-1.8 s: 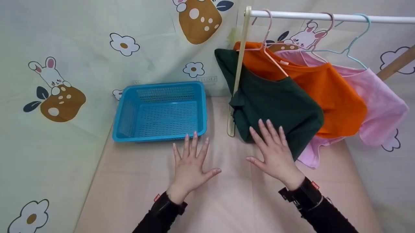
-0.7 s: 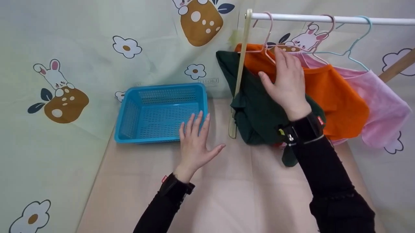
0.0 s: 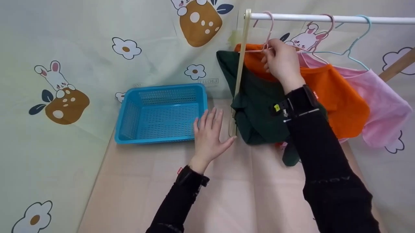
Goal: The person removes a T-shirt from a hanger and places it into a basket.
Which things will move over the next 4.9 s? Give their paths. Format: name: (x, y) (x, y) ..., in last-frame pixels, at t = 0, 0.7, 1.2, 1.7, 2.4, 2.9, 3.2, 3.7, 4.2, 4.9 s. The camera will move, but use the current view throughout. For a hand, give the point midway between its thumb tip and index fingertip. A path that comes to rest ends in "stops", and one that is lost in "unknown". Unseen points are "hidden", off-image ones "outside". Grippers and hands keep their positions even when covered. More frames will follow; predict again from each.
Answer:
dark green T-shirt: (265, 107) (275, 102) (279, 115) (287, 133) (273, 130) (269, 134) (268, 137) (267, 142) (261, 143) (257, 146)
light pink hanger: (265, 54) (295, 47) (314, 76) (308, 117) (292, 135) (291, 135) (300, 130) (292, 120) (275, 107) (275, 101)
left hand: (226, 125) (233, 122) (234, 124) (240, 121) (244, 126) (228, 132) (213, 131) (217, 144) (219, 150) (213, 161)
right hand: (260, 50) (290, 41) (312, 74) (306, 117) (291, 138) (294, 138) (305, 129) (299, 114) (283, 102) (285, 97)

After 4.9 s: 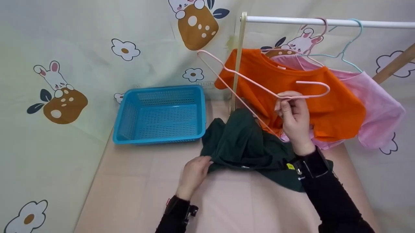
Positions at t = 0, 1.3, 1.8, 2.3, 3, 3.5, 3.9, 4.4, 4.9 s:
dark green T-shirt: (253, 148) (254, 157) (254, 157) (254, 157) (254, 157) (254, 157) (251, 157) (249, 150) (226, 142)
light pink hanger: (269, 104) (283, 62) (268, 56) (265, 62) stops
left hand: (209, 163) (211, 156) (222, 147) (231, 145) (238, 146) (234, 153) (230, 156) (218, 146) (195, 114)
right hand: (279, 99) (287, 48) (266, 42) (260, 49) (260, 90) (257, 120) (260, 129) (271, 134) (284, 133)

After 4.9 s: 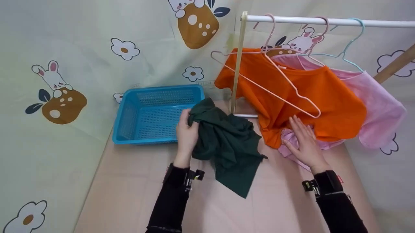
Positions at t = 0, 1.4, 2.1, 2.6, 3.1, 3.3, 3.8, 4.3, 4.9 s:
dark green T-shirt: (227, 142) (150, 112) (160, 116) stops
orange T-shirt: (292, 97) (292, 97) (292, 97) (292, 97) (292, 97) (292, 97) (291, 94) (293, 90) (290, 109)
dusky pink hanger: (307, 56) (307, 56) (307, 56) (307, 56) (307, 56) (305, 55) (309, 51) (326, 49) (324, 87)
left hand: (195, 114) (137, 95) (175, 120) (181, 124) (193, 136) unknown
right hand: (284, 132) (350, 99) (322, 70) (306, 58) (303, 53) (303, 50) (310, 41) (330, 36) (325, 79)

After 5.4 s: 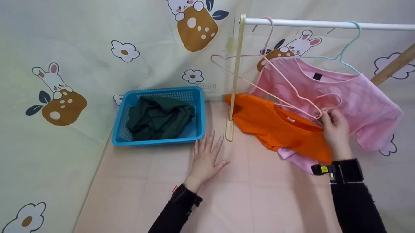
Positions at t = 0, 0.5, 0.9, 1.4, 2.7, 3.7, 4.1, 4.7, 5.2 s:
orange T-shirt: (282, 127) (281, 132) (276, 137) (266, 141) (260, 141) (251, 146) (251, 145) (248, 152) (241, 154)
dusky pink hanger: (316, 119) (287, 140) (273, 152) (270, 154) (267, 139) (255, 127) (257, 123) (285, 110) (321, 99)
left hand: (224, 150) (225, 151) (229, 150) (221, 156) (213, 153) (215, 166) (211, 166) (182, 156) (179, 155)
right hand: (318, 114) (290, 140) (274, 151) (275, 152) (278, 135) (268, 120) (273, 114) (312, 101) (357, 93)

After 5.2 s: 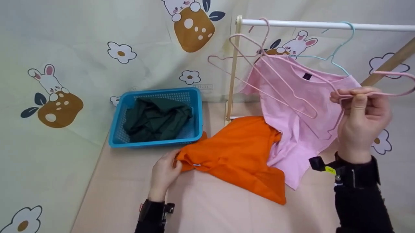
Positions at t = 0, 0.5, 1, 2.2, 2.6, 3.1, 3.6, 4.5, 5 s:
orange T-shirt: (239, 154) (239, 155) (241, 154) (241, 154) (241, 154) (241, 154) (238, 153) (235, 140) (205, 114)
dusky pink hanger: (318, 98) (346, 86) (334, 89) (284, 59) (282, 64) stops
left hand: (177, 156) (192, 154) (211, 158) (240, 172) (240, 165) (235, 162) (229, 161) (214, 131) (173, 90)
right hand: (352, 92) (377, 81) (359, 79) (287, 40) (282, 52) (292, 65) (313, 87) (317, 124) (319, 127)

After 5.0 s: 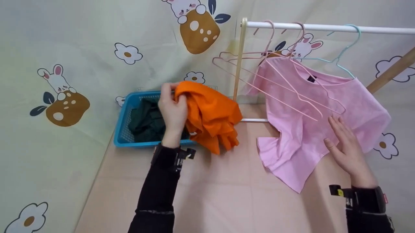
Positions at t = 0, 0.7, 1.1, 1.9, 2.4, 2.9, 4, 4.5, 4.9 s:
orange T-shirt: (209, 115) (165, 108) (173, 117) stops
pink T-shirt: (309, 115) (309, 115) (309, 115) (309, 115) (309, 115) (309, 115) (310, 116) (315, 111) (317, 123)
light blue hanger: (336, 64) (336, 64) (336, 64) (336, 64) (336, 64) (336, 64) (333, 64) (347, 59) (353, 81)
left hand: (178, 91) (131, 91) (166, 115) (190, 132) (192, 136) (200, 139) (227, 171) unknown
right hand: (323, 130) (330, 132) (332, 133) (349, 109) (346, 86) (341, 66) (331, 56) (349, 51) (356, 76)

